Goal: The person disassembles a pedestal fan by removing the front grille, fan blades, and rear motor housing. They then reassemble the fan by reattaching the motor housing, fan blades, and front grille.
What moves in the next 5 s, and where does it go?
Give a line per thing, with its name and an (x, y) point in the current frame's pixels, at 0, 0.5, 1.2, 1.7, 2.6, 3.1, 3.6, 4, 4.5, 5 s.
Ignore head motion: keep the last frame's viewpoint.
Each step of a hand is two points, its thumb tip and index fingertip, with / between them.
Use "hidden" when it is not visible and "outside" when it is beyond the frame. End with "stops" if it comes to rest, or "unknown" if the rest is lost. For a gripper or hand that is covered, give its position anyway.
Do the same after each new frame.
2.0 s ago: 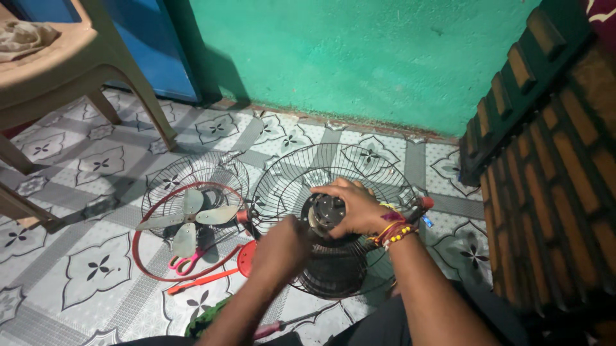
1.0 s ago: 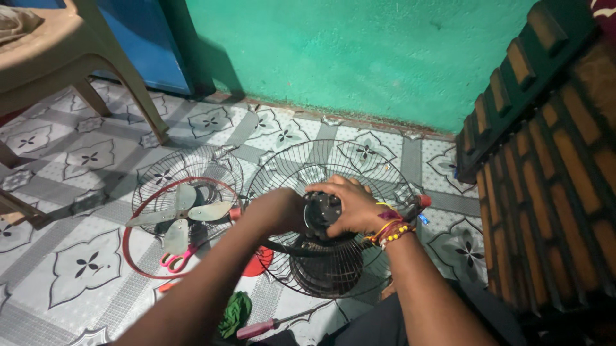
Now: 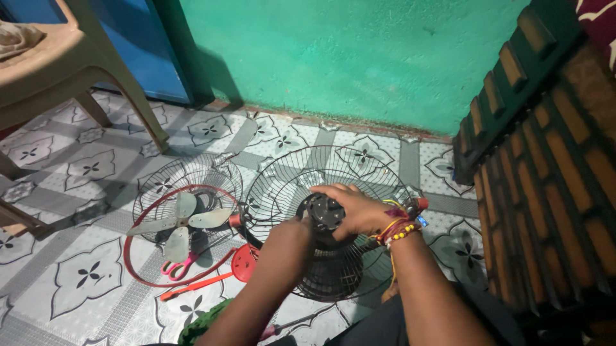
black fan motor with wire rear grille: (324, 217) (325, 216) (326, 214) (325, 214) (325, 213) (327, 213) (324, 208) (316, 206) (306, 219) (306, 216)
small metal wrench: hidden hidden hidden hidden hidden hidden (285, 268) (238, 215) hidden hidden
left hand: (307, 237)/(308, 230) (305, 247)/(305, 231) (307, 240)/(304, 230) (308, 238)/(305, 227) (309, 248)/(304, 230) (306, 242)/(306, 234) (292, 266)/(262, 242) (259, 249)/(254, 230) (231, 202)/(239, 189) (285, 241)/(284, 230)
right hand: (337, 240)/(311, 190) (336, 241)/(312, 190) (339, 238)/(315, 187) (338, 237)/(314, 188) (339, 238)/(316, 190) (340, 239)/(315, 190) (329, 234)/(317, 187) (310, 231)/(323, 177) (313, 236)/(330, 212) (312, 240)/(301, 190)

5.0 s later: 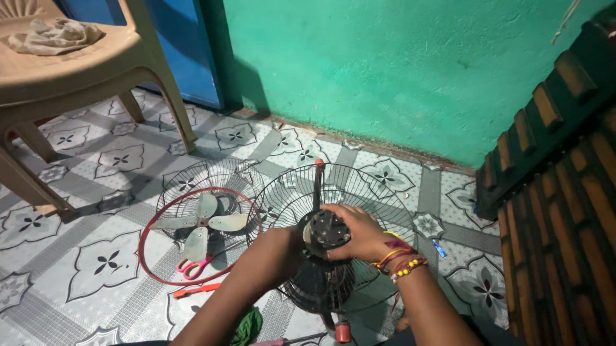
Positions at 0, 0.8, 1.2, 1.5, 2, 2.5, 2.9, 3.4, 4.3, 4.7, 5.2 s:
left hand: (302, 256)/(302, 245) (301, 256)/(303, 246) (304, 249)/(306, 247) (304, 257)/(301, 252) (303, 254)/(295, 249) (301, 248)/(296, 239) (310, 271)/(299, 259) (299, 264)/(299, 254) (307, 258)/(305, 256) (306, 261)/(302, 252) (307, 260)/(304, 251)

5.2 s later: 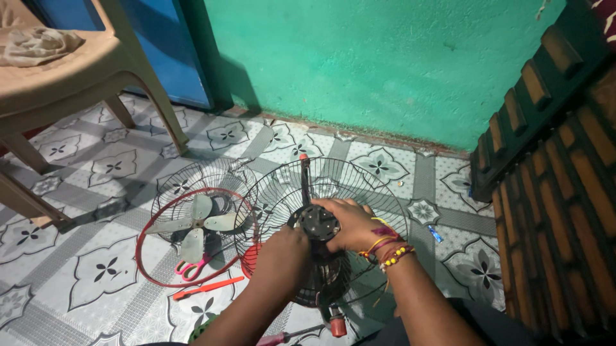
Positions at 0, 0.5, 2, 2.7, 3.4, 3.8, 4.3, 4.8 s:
black fan motor with wire rear grille: (316, 225) (316, 225) (315, 226) (316, 227) (326, 225) (333, 221) stops
left hand: (301, 254)/(298, 246) (304, 254)/(295, 241) (298, 253)/(293, 253) (260, 253)/(232, 244) (262, 189)/(257, 179) (304, 252)/(311, 248) (317, 253)/(315, 248) (306, 264)/(316, 247)
right hand: (328, 253)/(313, 202) (328, 253)/(313, 202) (323, 255)/(312, 204) (324, 256)/(319, 208) (335, 245)/(340, 208) (335, 244)/(330, 198) (334, 248)/(328, 203) (333, 248)/(330, 207)

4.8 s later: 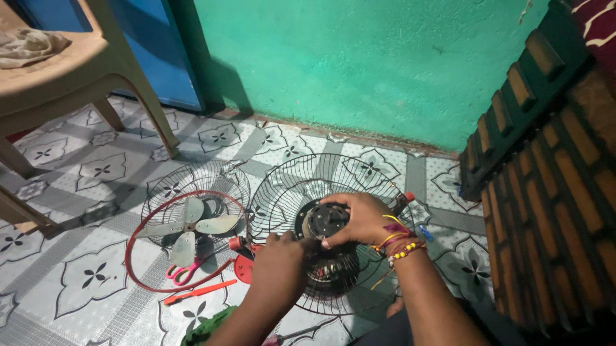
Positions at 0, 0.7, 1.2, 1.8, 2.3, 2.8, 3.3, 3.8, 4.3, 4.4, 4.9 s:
left hand: (301, 264)/(310, 247) (309, 273)/(307, 265) (350, 265)/(347, 268) (297, 253)/(297, 247) (301, 242)/(294, 239) (300, 249)/(291, 241) (299, 261)/(292, 252) (310, 255)/(305, 251) (309, 260)/(305, 250) (307, 263)/(300, 246) (302, 257)/(298, 244)
right hand: (327, 247)/(323, 208) (329, 250)/(324, 205) (328, 248)/(326, 207) (329, 249)/(324, 207) (325, 248)/(321, 206) (325, 248)/(319, 207) (324, 246)/(319, 208) (329, 247)/(317, 207) (330, 252)/(318, 204) (332, 252)/(319, 205) (343, 214)/(333, 194)

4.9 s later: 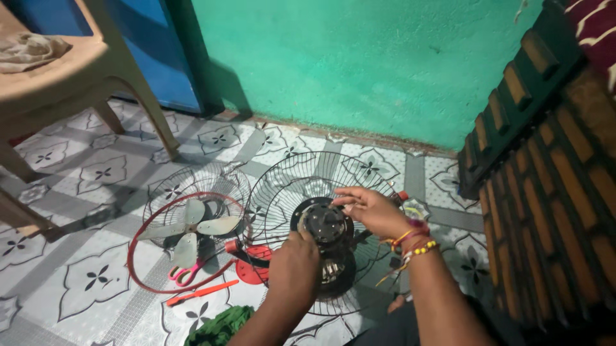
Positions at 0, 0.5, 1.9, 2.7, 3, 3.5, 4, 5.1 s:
black fan motor with wire rear grille: (323, 224) (333, 220) (340, 217) (351, 218) stops
left hand: (305, 255)/(302, 242) (312, 250)/(311, 240) (347, 228)/(347, 220) (355, 240)/(357, 213) (351, 238)/(351, 217) (347, 249)/(340, 231) (343, 242)/(349, 222) (347, 249)/(348, 227)
right hand: (346, 212)/(335, 193) (321, 294)/(319, 284) (370, 217)/(384, 217) (351, 241)/(384, 217) (352, 241)/(361, 217) (358, 254)/(360, 226) stops

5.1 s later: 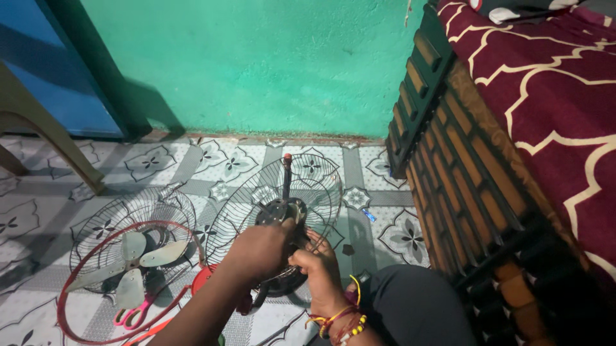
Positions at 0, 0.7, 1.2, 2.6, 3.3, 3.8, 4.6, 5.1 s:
small metal wrench: hidden hidden hidden hidden hidden hidden (278, 263) (266, 272)
left hand: (285, 253)/(284, 233) (291, 252)/(283, 231) (286, 253)/(286, 230) (285, 236)/(277, 238) (291, 246)/(284, 230) (284, 241)/(280, 241) (285, 223)/(279, 231) (282, 225)/(283, 232)
right hand: (296, 254)/(292, 231) (296, 256)/(289, 234) (297, 255)/(290, 236) (295, 256)/(285, 245) (329, 241)/(307, 238) (303, 239)/(295, 235) (298, 236)/(291, 226) (298, 236)/(289, 231)

